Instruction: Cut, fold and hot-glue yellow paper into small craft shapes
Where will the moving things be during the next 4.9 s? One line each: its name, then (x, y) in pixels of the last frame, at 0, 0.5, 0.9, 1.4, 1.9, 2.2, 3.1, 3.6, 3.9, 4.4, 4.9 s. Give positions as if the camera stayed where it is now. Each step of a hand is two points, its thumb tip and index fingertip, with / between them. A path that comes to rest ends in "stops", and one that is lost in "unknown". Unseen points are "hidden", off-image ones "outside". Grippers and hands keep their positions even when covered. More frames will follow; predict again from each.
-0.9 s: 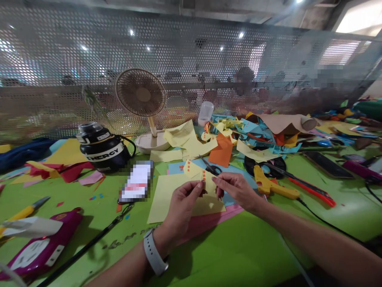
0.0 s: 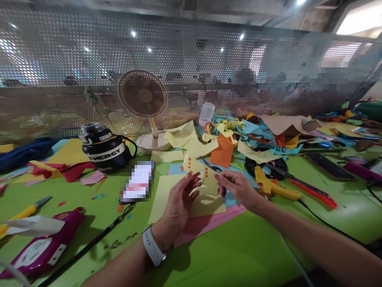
small yellow paper craft with orange dots: (203, 171) (203, 173) (203, 175) (223, 145) (242, 105) hidden hidden hidden hidden hidden hidden
yellow paper sheet: (169, 197) (169, 197) (169, 197) (169, 197) (169, 197) (169, 197) (169, 197) (194, 193) (187, 192) (213, 211) (214, 204)
black-handled scissors: (214, 167) (214, 167) (214, 167) (214, 167) (214, 167) (214, 167) (214, 167) (214, 167) (214, 167) (214, 167) (225, 165)
left hand: (193, 176)/(195, 175) (196, 176)/(198, 180) (199, 179)/(196, 184) (206, 184)/(204, 185) (206, 183)/(205, 186) (204, 182)/(204, 185) (218, 181)/(215, 176) (213, 235)/(207, 194) (207, 226)/(203, 190) (197, 235)/(218, 220) (194, 232)/(218, 217)
right hand: (215, 176)/(220, 189) (215, 177)/(221, 191) (214, 178)/(221, 191) (234, 152)/(236, 166) (244, 133)/(240, 143) (247, 153)/(245, 154) (275, 167)/(276, 181) (223, 217)/(214, 198) (225, 203)/(216, 203) (233, 223)/(226, 219) (232, 191)/(221, 180)

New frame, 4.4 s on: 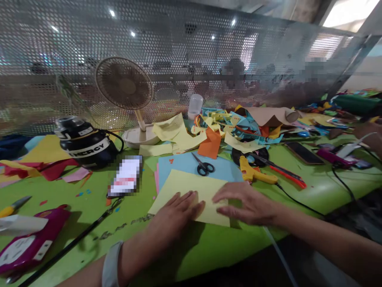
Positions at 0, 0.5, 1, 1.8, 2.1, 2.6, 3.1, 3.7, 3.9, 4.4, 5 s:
yellow paper sheet: (194, 195) (195, 193) (193, 182) (194, 182) (193, 181) (192, 182) (193, 181) (189, 175) stops
black-handled scissors: (204, 167) (212, 155) stops
left hand: (185, 219)/(204, 205) (183, 217)/(205, 202) (194, 189)/(191, 199) (189, 181)/(184, 190) (188, 179)/(184, 189) (188, 181)/(182, 189) (187, 180)/(183, 188) (196, 191)/(200, 177) (211, 221)/(206, 183) (208, 225)/(205, 183) (210, 229)/(209, 187)
right hand: (215, 205)/(210, 203) (217, 179)/(208, 170) (214, 185)/(219, 189) (215, 217)/(200, 189) (216, 217)/(201, 188) (214, 215)/(200, 187) (215, 216)/(200, 187) (214, 217)/(200, 189) (214, 215)/(200, 189) (213, 217)/(200, 188) (233, 218)/(221, 182)

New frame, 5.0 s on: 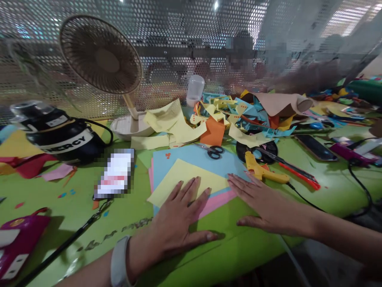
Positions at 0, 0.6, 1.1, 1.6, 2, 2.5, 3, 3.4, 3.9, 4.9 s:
yellow paper sheet: (187, 178) (186, 184) (191, 190) (194, 198) (204, 186) (206, 198) (188, 191) (190, 195) (191, 197) (189, 193)
left hand: (212, 239)/(212, 190) (162, 269)/(171, 209) (164, 221)/(165, 187) (167, 202)/(164, 199) (170, 191)/(171, 222) (187, 188)/(190, 190) (176, 189)/(184, 176) (168, 190)/(182, 177) (204, 180)/(201, 157) (181, 176)/(188, 164)
right hand: (239, 226)/(225, 183) (226, 206)/(224, 185) (204, 186)/(204, 168) (197, 185)/(202, 172) (209, 165)/(209, 158) (219, 168)/(213, 160) (207, 171)/(198, 172) (211, 182)/(196, 180) (210, 182)/(199, 182) (211, 181)/(197, 178)

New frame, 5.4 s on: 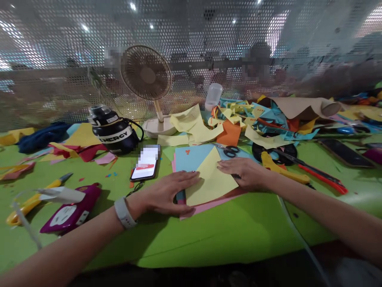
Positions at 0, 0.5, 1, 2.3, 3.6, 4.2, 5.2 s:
yellow paper sheet: (209, 179) (208, 168) (210, 166) (212, 164) (213, 161) (208, 164) (211, 164)
left hand: (191, 209)/(201, 176) (191, 170)/(186, 182) (194, 165)/(188, 169) (218, 207)/(218, 173) (220, 208)/(218, 176) (201, 211)/(200, 176) (202, 206)/(201, 177)
right hand: (231, 177)/(217, 170) (220, 170)/(228, 177) (221, 164)/(230, 169) (222, 166)/(230, 168) (219, 204)/(215, 172) (215, 172)/(220, 170) (219, 175)/(235, 176)

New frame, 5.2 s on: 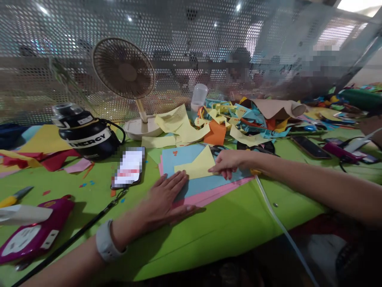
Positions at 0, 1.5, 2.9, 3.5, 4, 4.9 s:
yellow paper sheet: (199, 164) (205, 163) (191, 168) stops
red utility knife: (294, 168) (294, 168) (225, 175) (227, 179) (224, 180) (223, 179)
left hand: (192, 207)/(190, 178) (207, 194)/(202, 169) (191, 207)/(188, 177) unknown
right hand: (208, 174)/(223, 174) (275, 156)/(277, 152) (222, 176)/(213, 173) (221, 179)/(211, 177) (216, 181)/(205, 178) (216, 180)/(206, 176)

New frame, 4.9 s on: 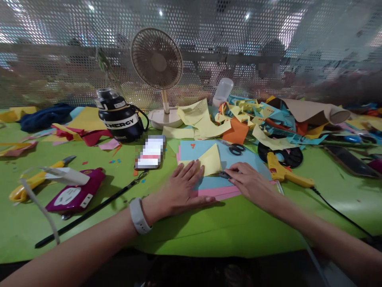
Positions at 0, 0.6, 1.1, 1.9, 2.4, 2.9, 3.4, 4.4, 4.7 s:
red utility knife: (240, 179) (240, 178) (238, 180) (228, 180) (222, 180) (214, 181) (211, 181) hidden hidden
right hand: (232, 178)/(223, 173) (234, 178)/(225, 173) (230, 180)/(221, 174) (227, 181)/(217, 176) (219, 179)/(210, 177) (216, 181)/(208, 178) (212, 182)/(204, 178) unknown

